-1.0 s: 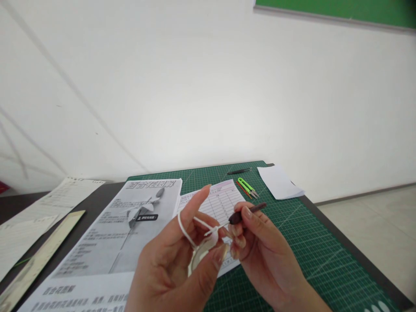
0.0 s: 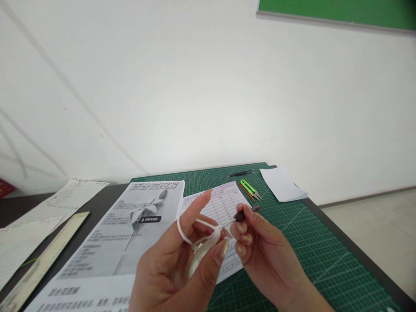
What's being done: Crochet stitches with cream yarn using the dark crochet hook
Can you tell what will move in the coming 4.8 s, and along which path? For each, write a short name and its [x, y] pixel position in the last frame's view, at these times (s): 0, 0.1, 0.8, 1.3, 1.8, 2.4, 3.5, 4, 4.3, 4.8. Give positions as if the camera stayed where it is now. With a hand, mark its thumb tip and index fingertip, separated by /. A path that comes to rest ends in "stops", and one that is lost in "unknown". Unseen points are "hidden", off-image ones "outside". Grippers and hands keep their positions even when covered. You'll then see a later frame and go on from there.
dark crochet hook: [239, 217] [239, 216] [239, 217] [239, 218] [252, 217] [277, 265] [289, 244] [288, 242] [296, 250] [296, 252]
cream yarn crochet piece: [205, 244] [204, 244] [206, 247] [206, 248] [205, 246] [208, 247] [210, 249] stops
right hand: [245, 211]/[238, 210] [245, 211]/[238, 210] [245, 210]/[237, 211] [245, 211]/[238, 211] [256, 208]/[249, 211] [275, 264]/[269, 255] [287, 242]/[279, 236] [291, 244]/[283, 240] [293, 250]/[284, 244] [288, 252]/[281, 245]

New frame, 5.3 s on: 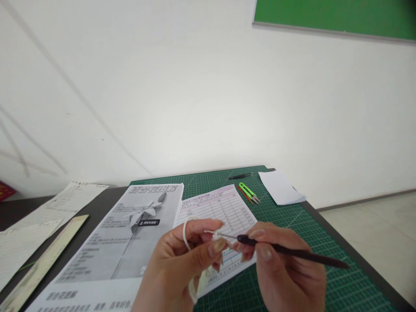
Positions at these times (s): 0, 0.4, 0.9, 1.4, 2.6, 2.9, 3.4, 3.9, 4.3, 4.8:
dark crochet hook: [273, 247] [255, 231] [272, 219] [237, 192] [224, 212] [231, 220] [233, 219] [227, 205] [225, 204] [215, 211]
cream yarn crochet piece: [209, 251] [217, 242] [251, 253] [224, 233] [199, 243] [194, 231] [193, 231] [194, 224] [194, 226] [193, 234]
left hand: [225, 239]/[217, 223] [234, 233]/[198, 191] [169, 191]/[176, 211] [153, 182]/[161, 177] [180, 200]/[196, 186] [202, 210]/[195, 177] [202, 212]/[187, 176] [200, 214]/[179, 173] [194, 216]/[173, 174] [198, 226]/[183, 176]
right hand: [261, 250]/[260, 242] [227, 229]/[227, 218] [243, 219]/[244, 211] [209, 211]/[208, 205] [197, 216]/[198, 212] [205, 213]/[195, 206] [209, 214]/[199, 206] [218, 208]/[218, 202] [220, 207]/[217, 199] [221, 204]/[211, 204]

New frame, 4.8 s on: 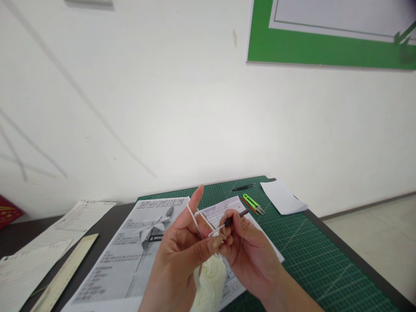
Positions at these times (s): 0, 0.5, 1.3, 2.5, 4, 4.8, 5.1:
dark crochet hook: [230, 221] [242, 220] [239, 217] [230, 223] [254, 230] [256, 230] [252, 226]
cream yarn crochet piece: [213, 243] [219, 253] [220, 250] [219, 243] [224, 248] [224, 252] [224, 257]
left hand: [218, 235]/[199, 191] [228, 240]/[208, 195] [224, 236]/[197, 192] [223, 234]/[203, 196] [226, 230]/[198, 195] stops
right hand: [234, 215]/[226, 215] [245, 207]/[240, 221] [241, 210]/[237, 216] [234, 217]/[227, 216] [226, 236]/[233, 230] [226, 235]/[234, 226] [228, 234]/[235, 225]

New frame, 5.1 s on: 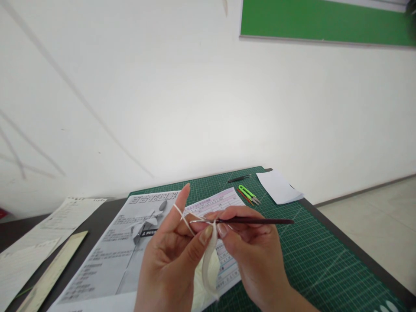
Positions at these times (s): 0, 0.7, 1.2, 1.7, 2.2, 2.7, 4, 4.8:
dark crochet hook: [242, 220] [239, 220] [242, 222] [243, 224] [247, 225] [249, 227] [251, 227] [246, 223]
cream yarn crochet piece: [209, 256] [211, 253] [211, 260] [212, 259] [211, 257] [210, 257] [207, 256] [209, 246]
left hand: [213, 225]/[186, 188] [215, 227]/[177, 192] [212, 228]/[186, 192] [211, 226]/[190, 190] [216, 229]/[187, 191] stops
right hand: [215, 229]/[223, 220] [215, 232]/[226, 221] [216, 231]/[225, 223] [216, 230]/[226, 224] [215, 230]/[225, 225] [216, 229]/[225, 224] [217, 232]/[227, 227] [230, 225]/[230, 221]

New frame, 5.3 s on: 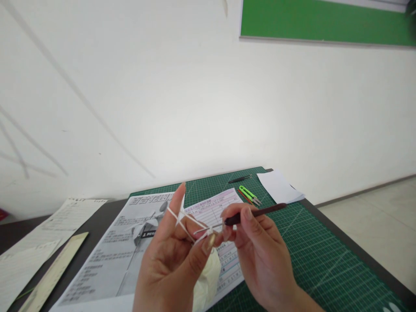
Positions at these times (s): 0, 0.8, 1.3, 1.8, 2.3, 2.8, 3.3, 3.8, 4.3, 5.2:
dark crochet hook: [242, 217] [249, 208] [236, 212] [240, 209] [240, 210] [297, 215] [282, 239] [287, 250] [293, 261] [245, 241]
cream yarn crochet piece: [208, 244] [215, 249] [228, 259] [232, 261] [233, 261] [212, 241] [206, 236] [207, 236] [207, 236] [207, 241]
left hand: [215, 230]/[182, 190] [225, 235]/[201, 193] [239, 249]/[212, 199] [244, 251]/[215, 198] [247, 253]/[217, 200] [214, 228]/[206, 210] [208, 233]/[201, 218] [210, 232]/[201, 216] [210, 231]/[201, 215] [208, 224]/[203, 208]
right hand: [244, 207]/[231, 216] [238, 206]/[227, 219] [219, 219]/[230, 231] [220, 210]/[229, 226] [218, 210]/[224, 225] [304, 196]/[270, 215] [264, 234]/[256, 233] [262, 245]/[250, 240] [255, 247]/[246, 241] [222, 241]/[218, 229]

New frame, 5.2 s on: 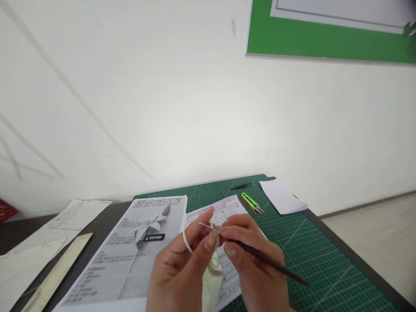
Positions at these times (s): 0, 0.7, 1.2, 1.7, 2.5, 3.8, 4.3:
dark crochet hook: [250, 250] [248, 236] [249, 239] [256, 249] [258, 269] [256, 271] [253, 270]
cream yarn crochet piece: [214, 247] [220, 253] [235, 271] [239, 282] [230, 295] [237, 311] [238, 311]
left hand: [215, 231]/[210, 215] [224, 239]/[221, 220] [216, 238]/[220, 261] [186, 214]/[190, 222] [227, 291]/[223, 261] [229, 286]/[222, 289] [204, 268]/[189, 284]
right hand: [227, 248]/[224, 236] [223, 243]/[227, 231] [223, 249]/[220, 237] [229, 264]/[228, 255] [218, 281]/[211, 272] [223, 286]/[217, 275] [226, 290]/[222, 279]

